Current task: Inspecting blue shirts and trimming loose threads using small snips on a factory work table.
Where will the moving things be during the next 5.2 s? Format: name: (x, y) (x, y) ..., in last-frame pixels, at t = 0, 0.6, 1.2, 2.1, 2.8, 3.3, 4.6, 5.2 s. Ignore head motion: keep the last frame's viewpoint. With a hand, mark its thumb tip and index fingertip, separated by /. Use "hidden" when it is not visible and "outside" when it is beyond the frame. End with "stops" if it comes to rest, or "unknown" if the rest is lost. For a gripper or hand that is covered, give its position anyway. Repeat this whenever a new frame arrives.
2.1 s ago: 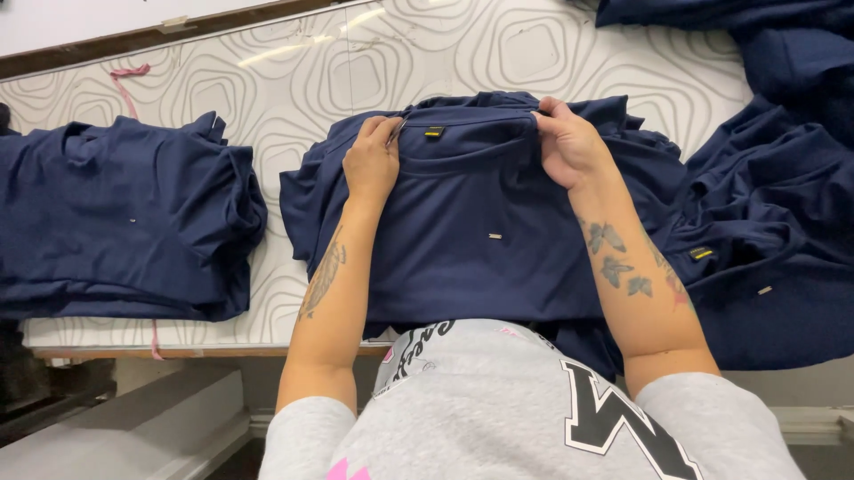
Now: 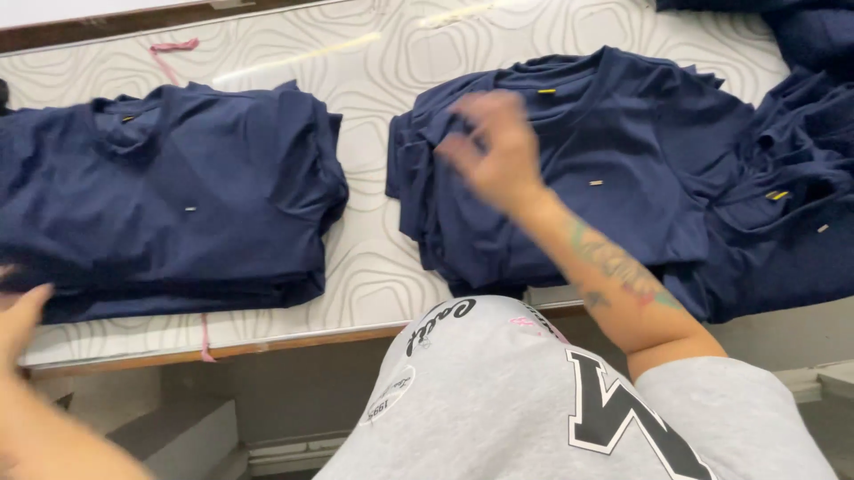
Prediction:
small black thread snips: hidden hidden (489, 97) (575, 124) (566, 184) (572, 220) (565, 216) (562, 211)
navy blue T-shirt: (560, 184) (555, 193) (561, 190) (579, 182) (578, 169) (574, 180) stops
right hand: (440, 146)/(457, 117) (624, 75)/(614, 81) (630, 72)/(619, 83) (629, 118)/(623, 117) (590, 185)/(581, 188) (585, 201)/(573, 204) (578, 201)/(569, 203) (569, 198)/(562, 199)

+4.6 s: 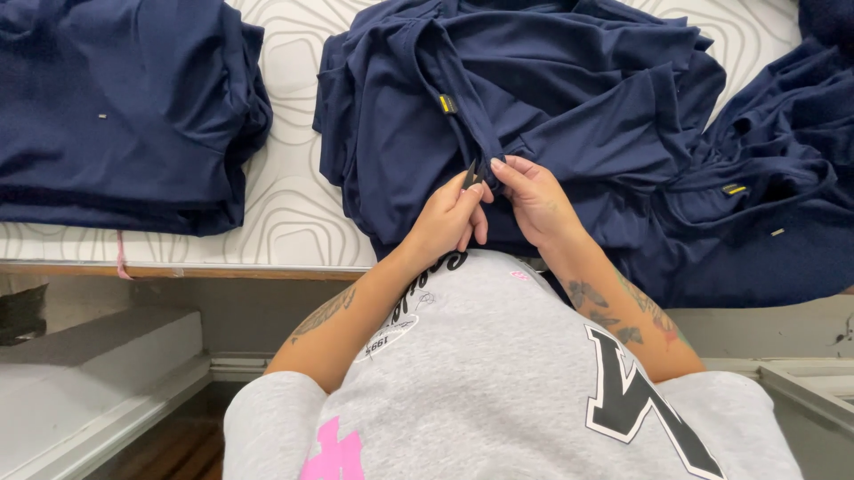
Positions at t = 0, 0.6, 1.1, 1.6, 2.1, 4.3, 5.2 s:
small black thread snips: (471, 177) (473, 171) (476, 170) (482, 174) hidden hidden outside
navy blue T-shirt: (496, 140) (497, 137) (496, 136) (494, 140) (506, 133) (49, 103) (49, 103)
navy blue T-shirt: hidden hidden hidden hidden hidden (425, 147) (520, 126)
left hand: (477, 187)/(492, 197) (479, 184)/(492, 193) (481, 184)/(497, 194) (481, 186)/(487, 191) (491, 239)/(491, 204) unknown
right hand: (492, 162)/(486, 163) (491, 157)/(486, 157) (498, 155)/(490, 157) (496, 156)/(496, 155) (581, 221)/(581, 219) (272, 164)/(246, 131) (578, 34)/outside

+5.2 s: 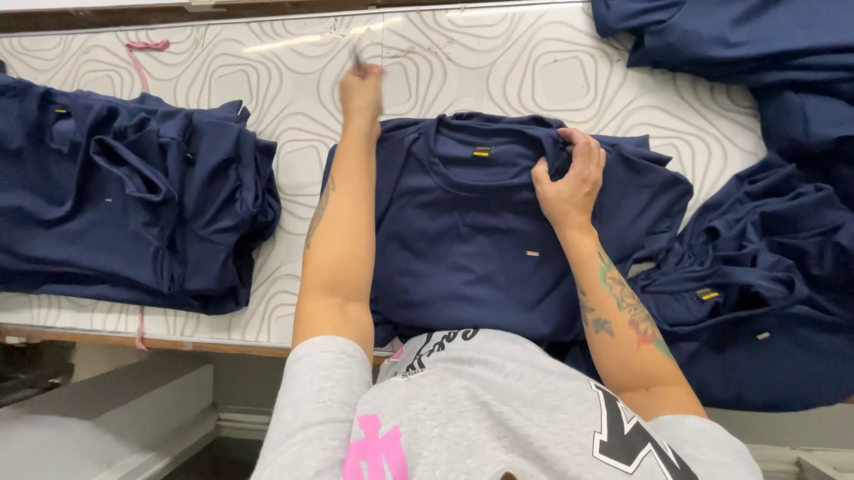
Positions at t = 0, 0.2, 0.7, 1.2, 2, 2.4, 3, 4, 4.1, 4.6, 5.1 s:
small black thread snips: (358, 61) (412, 90) (325, 30) (376, 71) (474, 150) (530, 179) (508, 168) (497, 298) (496, 293) (488, 281) (467, 270)
navy blue T-shirt: (491, 243) (493, 237) (489, 226) (490, 233) (492, 231) (493, 227) (494, 227) (489, 245) (490, 249) stops
left hand: (384, 70)/(384, 71) (424, 97)/(426, 97) (351, 44)/(341, 26) (446, 126)/(452, 123) (472, 147)/(478, 131) (536, 166)/(540, 160) (526, 173)/(519, 147) (502, 297)/(502, 282) (500, 294)/(500, 281) (505, 282)/(501, 272) (494, 274)/(492, 267)
right hand: (545, 161)/(561, 134) (549, 159)/(563, 132) (554, 152)/(565, 124) (576, 137)/(572, 142) (562, 144)/(567, 133) (563, 153)/(585, 127) (561, 154)/(592, 129) (543, 338)/(549, 314) (556, 321)/(554, 315) (560, 280)/(556, 279) (565, 275)/(560, 274)

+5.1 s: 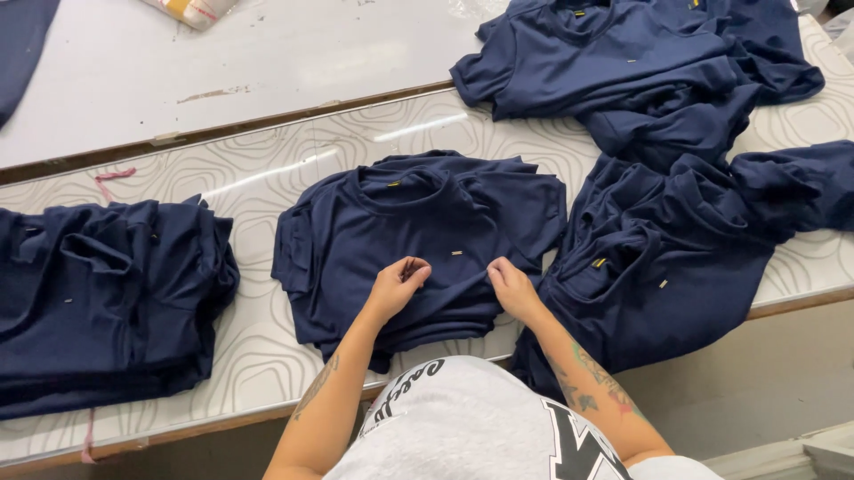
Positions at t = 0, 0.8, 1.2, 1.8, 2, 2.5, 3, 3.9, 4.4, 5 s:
small black thread snips: (407, 272) (378, 265) stops
navy blue T-shirt: (424, 253) (409, 249) stops
left hand: (429, 268)/(427, 266) (401, 269)/(411, 267) (399, 263)/(410, 260) stops
right hand: (491, 267)/(489, 269) (454, 236)/(457, 240) stops

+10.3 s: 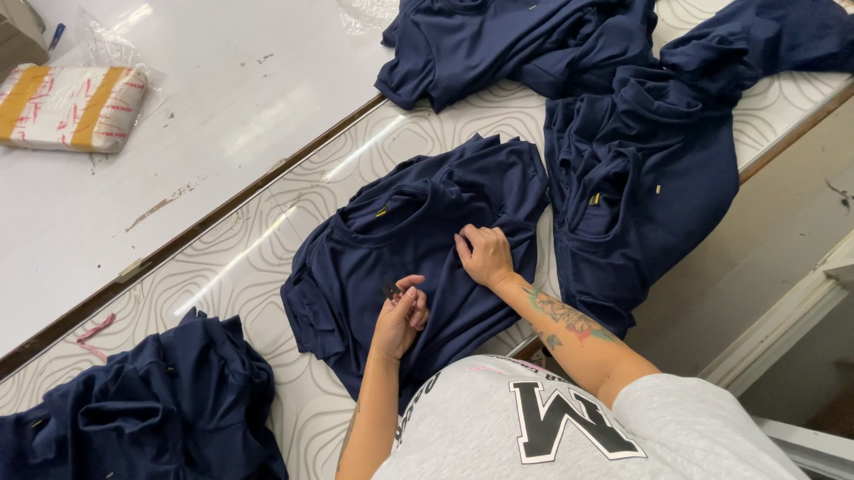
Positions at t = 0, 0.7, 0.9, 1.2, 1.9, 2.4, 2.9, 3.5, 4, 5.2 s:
navy blue T-shirt: (420, 261) (421, 262) (421, 261) (421, 261) (419, 262) (419, 261) (420, 261) (419, 260) (420, 261) (418, 281)
left hand: (415, 288)/(421, 277) (414, 288)/(421, 277) (414, 288)/(421, 277) (414, 288)/(421, 277) (414, 288)/(421, 277) (413, 288)/(420, 277) (413, 287)/(420, 276) (412, 287)/(420, 276) (412, 288)/(419, 277) (339, 394)/(336, 354)
right hand: (455, 237)/(462, 238) (454, 237)/(462, 239) (454, 237)/(462, 239) (455, 237)/(462, 239) (455, 236)/(461, 239) (454, 237)/(461, 239) (454, 237)/(460, 238) (453, 236)/(460, 238) (453, 236)/(460, 238) (534, 239)/(538, 236)

